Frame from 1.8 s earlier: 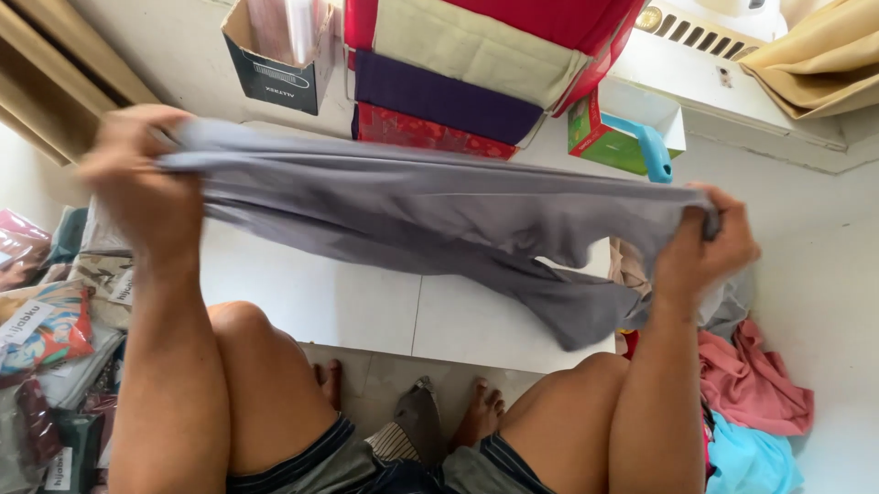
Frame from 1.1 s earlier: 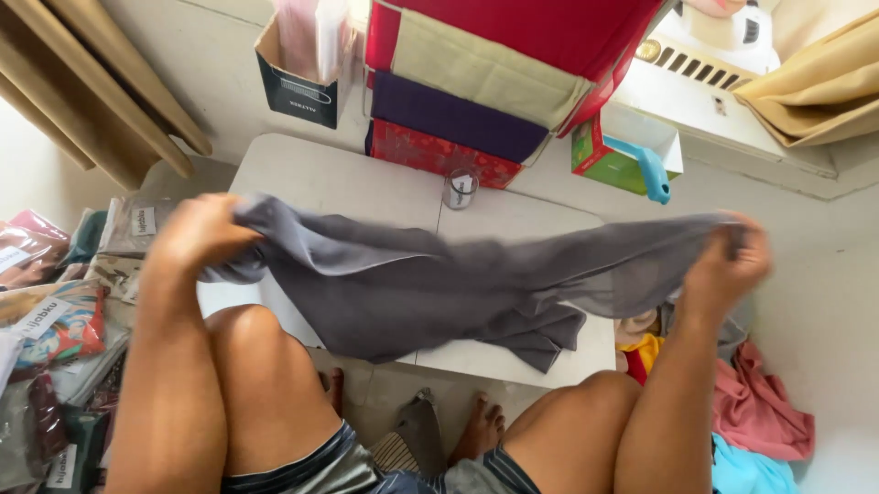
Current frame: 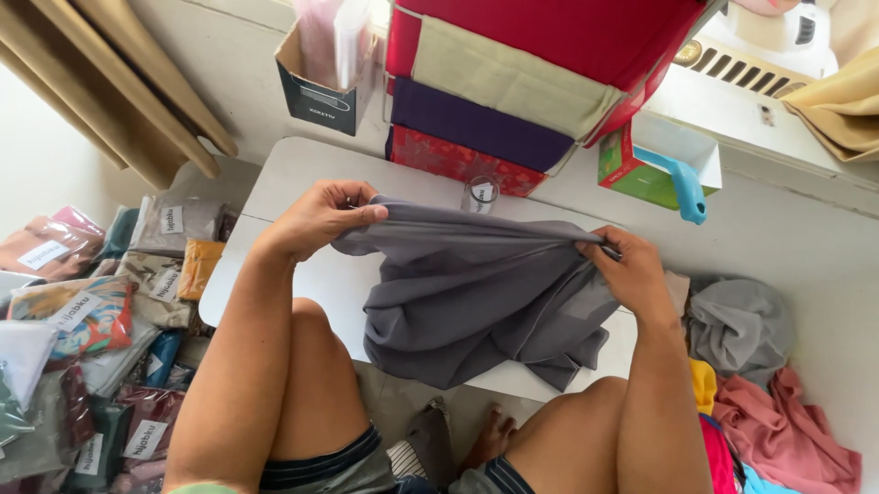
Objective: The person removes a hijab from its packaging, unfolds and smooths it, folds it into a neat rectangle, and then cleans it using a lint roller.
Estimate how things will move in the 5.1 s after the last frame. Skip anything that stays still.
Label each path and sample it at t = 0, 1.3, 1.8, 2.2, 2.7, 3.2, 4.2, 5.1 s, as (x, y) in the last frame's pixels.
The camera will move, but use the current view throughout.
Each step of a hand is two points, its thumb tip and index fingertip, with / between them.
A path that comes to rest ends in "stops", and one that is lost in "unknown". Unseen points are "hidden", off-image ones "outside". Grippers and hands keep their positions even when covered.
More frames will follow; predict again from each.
dark gray hijab: (474, 288) (469, 326) (466, 324) (456, 304) (439, 307) (457, 295) (447, 326) (438, 320)
left hand: (383, 214)/(381, 214) (473, 274)/(467, 276) (472, 273)/(474, 272) (364, 159)/(369, 171) (156, 177)/(165, 148) (177, 142)/(189, 137) (486, 267)/(485, 267) (464, 265)/(469, 257)
right hand: (583, 247)/(585, 246) (474, 287)/(495, 282) (481, 280)/(497, 272) (565, 257)/(615, 189) (606, 335)/(610, 312) (658, 282)/(667, 295) (488, 253)/(489, 263) (472, 282)/(464, 270)

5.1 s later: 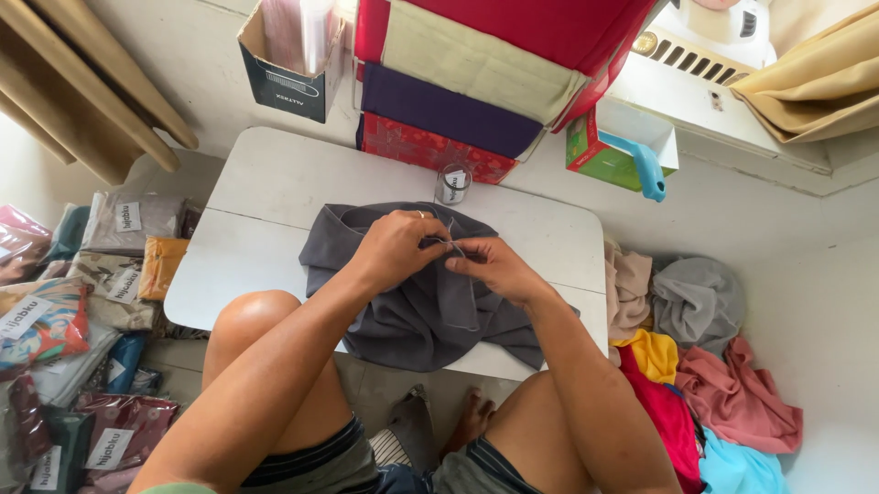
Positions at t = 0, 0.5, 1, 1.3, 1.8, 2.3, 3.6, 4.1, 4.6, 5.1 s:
dark gray hijab: (419, 305) (417, 295) (429, 278) (431, 291) (429, 300) (423, 300) (412, 275) (370, 265) (347, 255) (410, 287)
left hand: (443, 248)/(447, 240) (414, 191)/(411, 189) (398, 182)/(402, 182) (426, 206)/(415, 197) (441, 231)/(440, 226) (427, 225)/(430, 232) (296, 262)/(300, 259) outside (95, 61)/(98, 57) (386, 217)/(399, 214)
right hand: (451, 266)/(443, 254) (454, 257)/(453, 249) (550, 202)/(545, 203) (492, 224)/(499, 221) (445, 238)/(450, 231) (440, 240)/(444, 230) (382, 337)/(350, 310) (488, 259)/(494, 229) (542, 299)/(544, 279) (396, 264)/(407, 261)

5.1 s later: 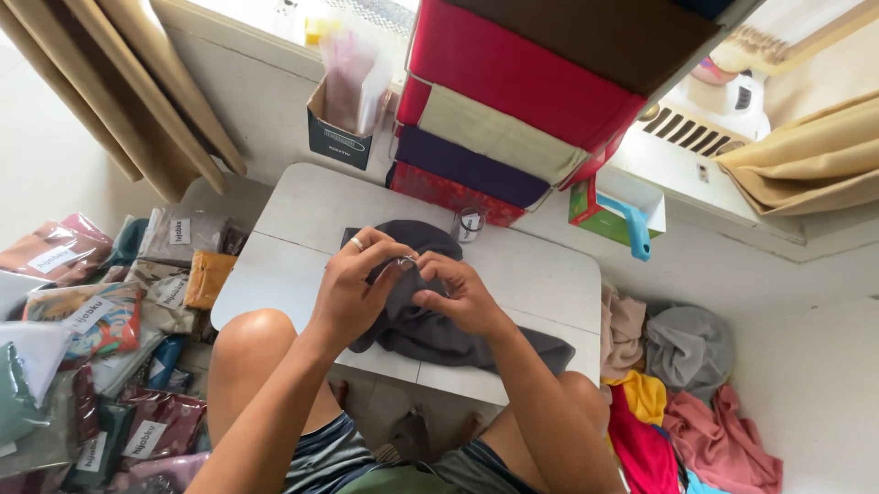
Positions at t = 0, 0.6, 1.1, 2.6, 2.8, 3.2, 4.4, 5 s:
dark gray hijab: (419, 318) (392, 288) (463, 220) (486, 326) (503, 328) (520, 327) (581, 347) (598, 352)
left hand: (405, 259)/(415, 258) (281, 163)/(294, 161) (146, 50)/(181, 92) (449, 309)/(449, 284) (443, 310)/(439, 295) (430, 297)/(430, 283) (520, 390)/(514, 341) (516, 365)/(521, 359)
right hand: (408, 298)/(417, 296) (494, 333)/(482, 322) (750, 281)/(827, 278) (604, 269)/(601, 259) (683, 272)/(682, 270) (746, 280)/(758, 276) (872, 263)/outside outside

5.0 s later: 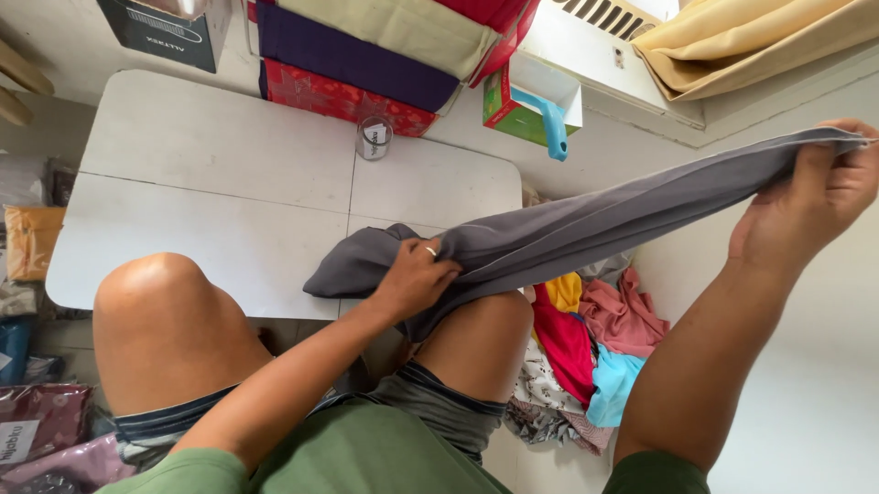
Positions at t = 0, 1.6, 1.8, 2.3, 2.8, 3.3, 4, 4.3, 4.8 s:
dark gray hijab: (529, 247) (454, 206) (455, 217) (448, 250) (423, 261) (412, 262) (347, 235) (349, 234) (413, 251)
left hand: (451, 274)/(456, 268) (244, 175)/(220, 160) (176, 147)/(170, 140) (147, 170)/(149, 161) (37, 199)/(57, 209) (139, 115)/(121, 100) (522, 245)/(530, 234) (471, 193)/(483, 202) (363, 237)/(339, 230)

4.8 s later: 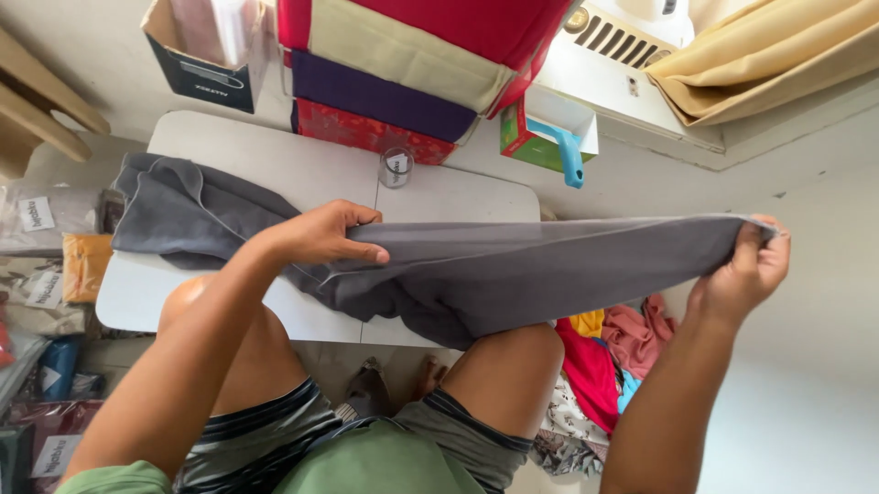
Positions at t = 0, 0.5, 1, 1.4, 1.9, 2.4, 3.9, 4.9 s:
dark gray hijab: (433, 274) (426, 289) (434, 285) (431, 279) (432, 283) (380, 282) (419, 262) (396, 269)
left hand: (385, 260)/(362, 252) (381, 267)/(374, 263) (379, 273)/(387, 258) (373, 270)/(370, 257) (374, 283)/(375, 275) (388, 258)/(384, 245) (372, 250)/(367, 247) (338, 199)/(345, 197)
right hand: (753, 224)/(753, 222) (787, 260)/(789, 256) (793, 278)/(795, 268) (766, 273)/(770, 268) (778, 282)/(780, 277) (533, 255)/(540, 225) (521, 211)/(516, 202) (490, 243)/(489, 233)

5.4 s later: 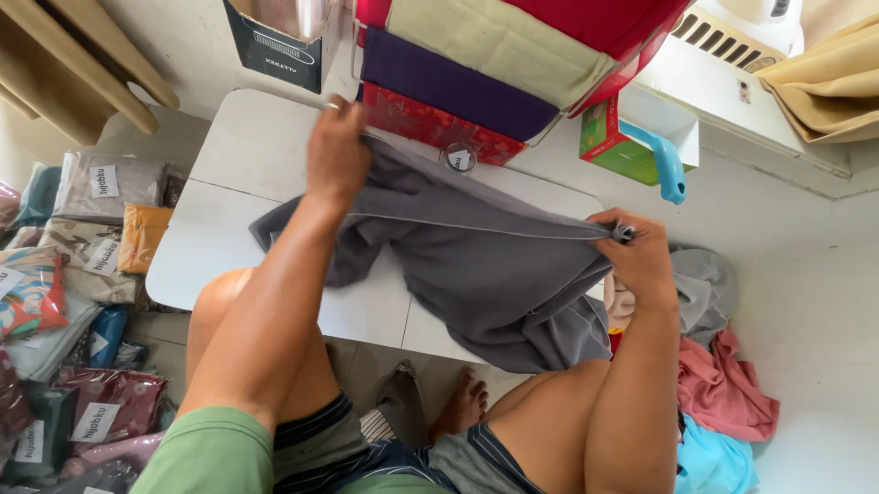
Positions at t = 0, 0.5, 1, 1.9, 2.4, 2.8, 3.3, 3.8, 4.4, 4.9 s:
dark gray hijab: (467, 254) (477, 254) (490, 267) (494, 289) (463, 295) (457, 286) (457, 284) (456, 267) (472, 280) (477, 280)
left hand: (354, 137)/(362, 132) (342, 129)/(336, 123) (386, 246)/(391, 218) (415, 217)/(419, 221) (425, 213)/(424, 222) (426, 207)/(421, 209) (421, 242)/(424, 229) (376, 198)/(374, 197) (421, 242)/(390, 250) (412, 229)/(406, 243)
right hand: (585, 238)/(588, 225) (606, 242)/(605, 228) (601, 244)/(602, 234) (567, 260)/(581, 221) (428, 260)/(427, 254) (445, 260)/(442, 250) (445, 259)/(446, 249) (504, 254)/(506, 244) (509, 249)/(512, 238) (518, 243)/(520, 233)

